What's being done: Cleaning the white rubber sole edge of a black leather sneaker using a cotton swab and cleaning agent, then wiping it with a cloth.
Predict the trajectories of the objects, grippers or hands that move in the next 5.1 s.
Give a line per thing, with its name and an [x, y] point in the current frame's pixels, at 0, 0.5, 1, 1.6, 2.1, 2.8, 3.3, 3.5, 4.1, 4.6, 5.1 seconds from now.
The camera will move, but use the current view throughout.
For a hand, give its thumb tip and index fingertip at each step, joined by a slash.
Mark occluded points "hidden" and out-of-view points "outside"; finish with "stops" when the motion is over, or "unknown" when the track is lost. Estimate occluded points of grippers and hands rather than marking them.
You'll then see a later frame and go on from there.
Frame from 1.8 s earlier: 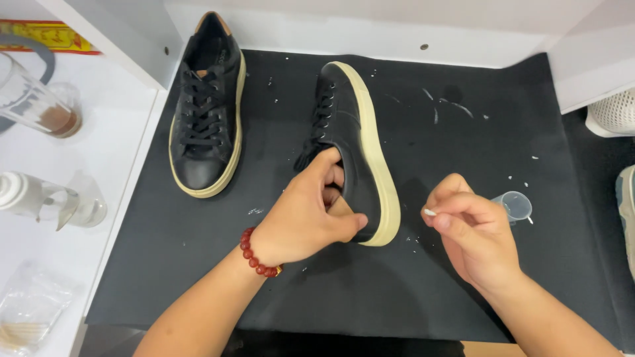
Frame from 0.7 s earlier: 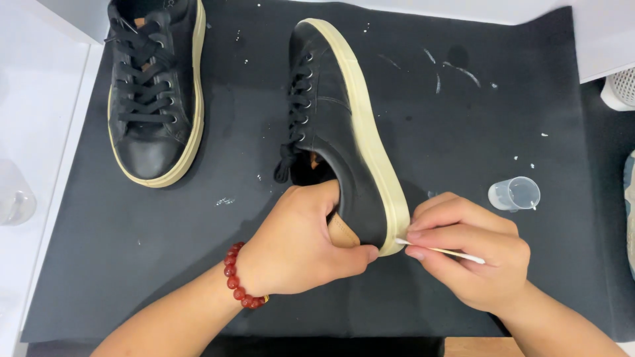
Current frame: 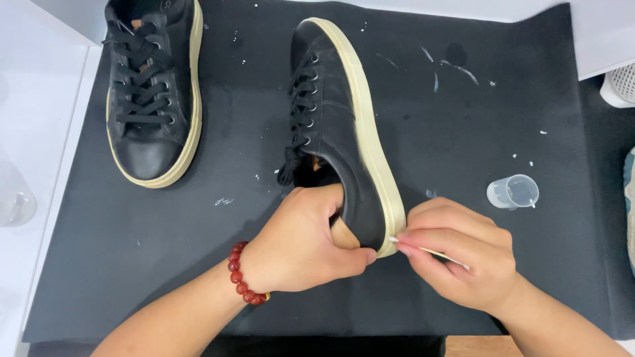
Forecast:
cotton swab: [430, 252] [427, 257] [420, 249] [414, 252] [408, 257] [416, 253] [418, 249] stops
left hand: [370, 260]/[359, 226] [371, 259]/[364, 224] [364, 258]/[368, 229] [363, 258]/[366, 226] [362, 258]/[362, 230] [360, 254]/[360, 229] stops
right hand: [400, 245]/[405, 235] [396, 250]/[403, 243] [392, 243]/[399, 235] [389, 243]/[396, 236] [390, 251]/[395, 246] [391, 247]/[396, 240] [389, 238]/[395, 232] [391, 243]/[399, 238] [387, 246]/[391, 237] [392, 238]/[395, 231] [392, 242]/[398, 235]

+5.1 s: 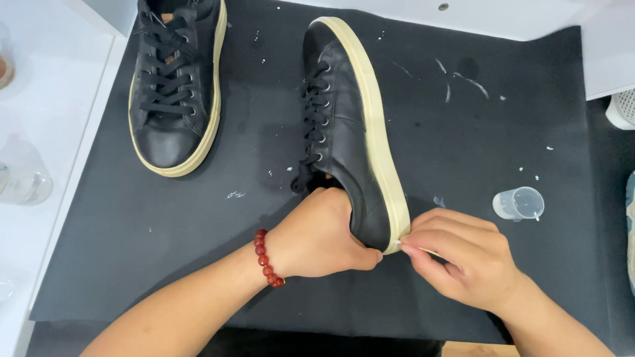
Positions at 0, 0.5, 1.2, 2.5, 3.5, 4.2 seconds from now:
cotton swab: [429, 252] [427, 253] [434, 245] [409, 244] [431, 241] [411, 246]
right hand: [404, 246]/[411, 239] [402, 249]/[408, 240] [408, 245]/[411, 238] [411, 249]/[415, 246] [413, 237]/[432, 244] [409, 248]/[421, 248]

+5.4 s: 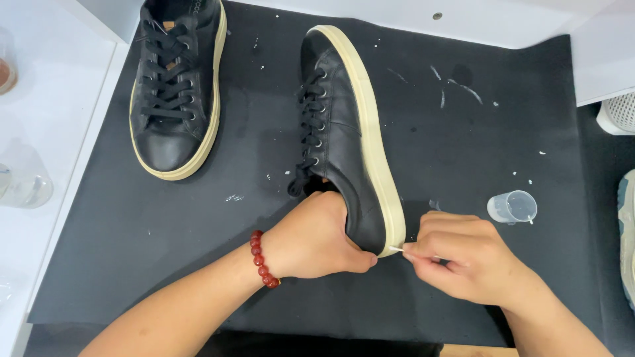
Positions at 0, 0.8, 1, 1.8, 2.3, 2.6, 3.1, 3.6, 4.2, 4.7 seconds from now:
black leather sneaker with cream sole: [348, 141] [346, 141] [347, 142] [355, 162] [353, 162] [353, 166] [350, 165] [349, 171] stops
cotton swab: [417, 255] [408, 243] [421, 238] [372, 277] [371, 274] [369, 278] [378, 263] [379, 250] [394, 229] [395, 236]
left hand: [370, 261]/[363, 232] [373, 240]/[355, 247] [372, 241]/[347, 243] [363, 249]/[332, 253] [362, 249]/[334, 253] [363, 250]/[334, 252] [362, 249]/[334, 253] [361, 251]/[333, 255] [359, 252]/[335, 255] [355, 254]/[337, 256]
right hand: [405, 253]/[421, 256] [409, 246]/[415, 244] [411, 241]/[416, 239] [381, 276]/[379, 273] [379, 277]/[380, 271] [380, 281]/[379, 276] [386, 268]/[385, 262] [390, 256]/[388, 250] [393, 229]/[388, 222] [386, 235]/[382, 230]

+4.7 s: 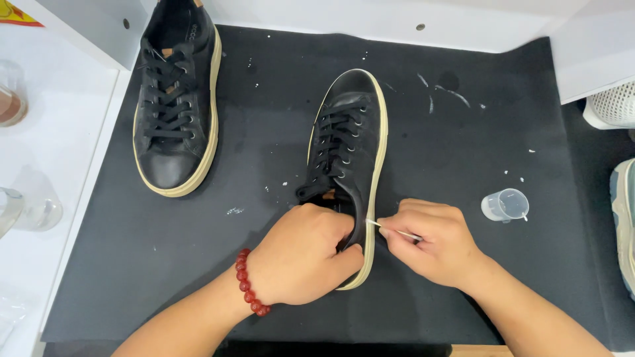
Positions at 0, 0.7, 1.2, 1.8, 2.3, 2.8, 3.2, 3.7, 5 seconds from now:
black leather sneaker with cream sole: [347, 176] [352, 177] [350, 175] [344, 157] [348, 155] [347, 156] [350, 156] [347, 157] [353, 164]
cotton swab: [395, 231] [399, 225] [399, 242] [414, 240] [402, 252] [409, 249] [404, 256] [418, 250] [416, 251]
left hand: [356, 251]/[339, 254] [354, 252]/[330, 258] [355, 249]/[333, 254] [370, 247]/[369, 194] [373, 254]/[370, 214] [366, 249]/[370, 197] [364, 249]/[370, 196] [361, 245]/[367, 192] [360, 250]/[367, 202]
right hand: [386, 231]/[382, 226] [390, 227]/[386, 221] [392, 244]/[390, 239] [417, 238]/[424, 232] [405, 251]/[414, 251] [412, 245]/[422, 249] [407, 256]/[417, 256] [417, 250]/[424, 239] [424, 246]/[436, 252]

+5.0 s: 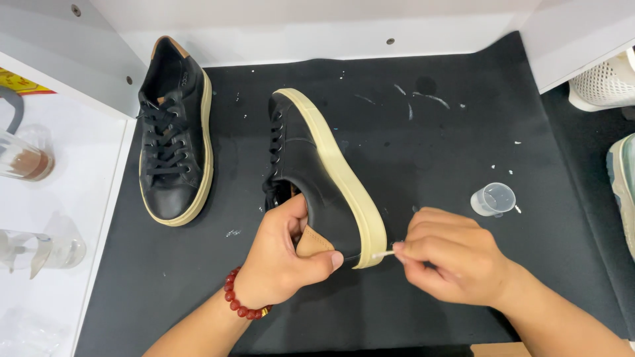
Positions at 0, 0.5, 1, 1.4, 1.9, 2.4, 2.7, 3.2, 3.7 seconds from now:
black leather sneaker with cream sole: [321, 178] [322, 178] [322, 179] [320, 176] [315, 174] [326, 201] [388, 316] [413, 245] [373, 216]
cotton swab: [389, 253] [389, 257] [378, 263] [378, 259] [368, 253] [410, 214] [460, 224] [494, 173] [420, 203]
left hand: [336, 259]/[340, 212] [334, 259]/[340, 214] [337, 260]/[342, 218] [337, 255]/[341, 210] [327, 241]/[326, 202] [321, 224]/[309, 197] [385, 277]/[371, 243] [415, 175]/[409, 136] [386, 151]/[379, 122]
right hand: [397, 247]/[406, 252] [398, 250]/[407, 255] [386, 265]/[401, 269] [388, 263]/[396, 257] [377, 258]/[399, 268] [423, 231]/[431, 229] [498, 260]/[509, 253] [519, 191]/[525, 178] [456, 229]/[464, 232]

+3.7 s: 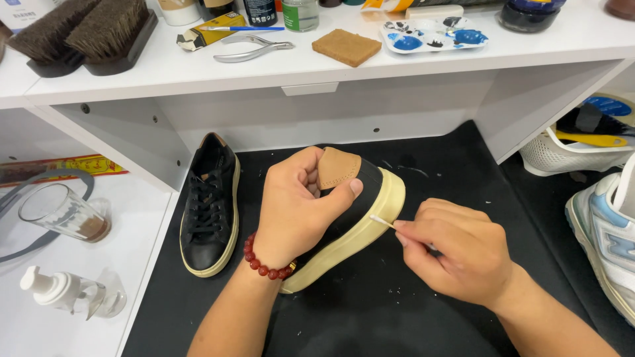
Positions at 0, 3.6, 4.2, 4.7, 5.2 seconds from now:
black leather sneaker with cream sole: [349, 220] [368, 286] stops
cotton swab: [388, 224] [524, 284] stops
left hand: [356, 185]/[352, 170] outside outside outside outside
right hand: [402, 229]/[402, 226] outside outside outside outside

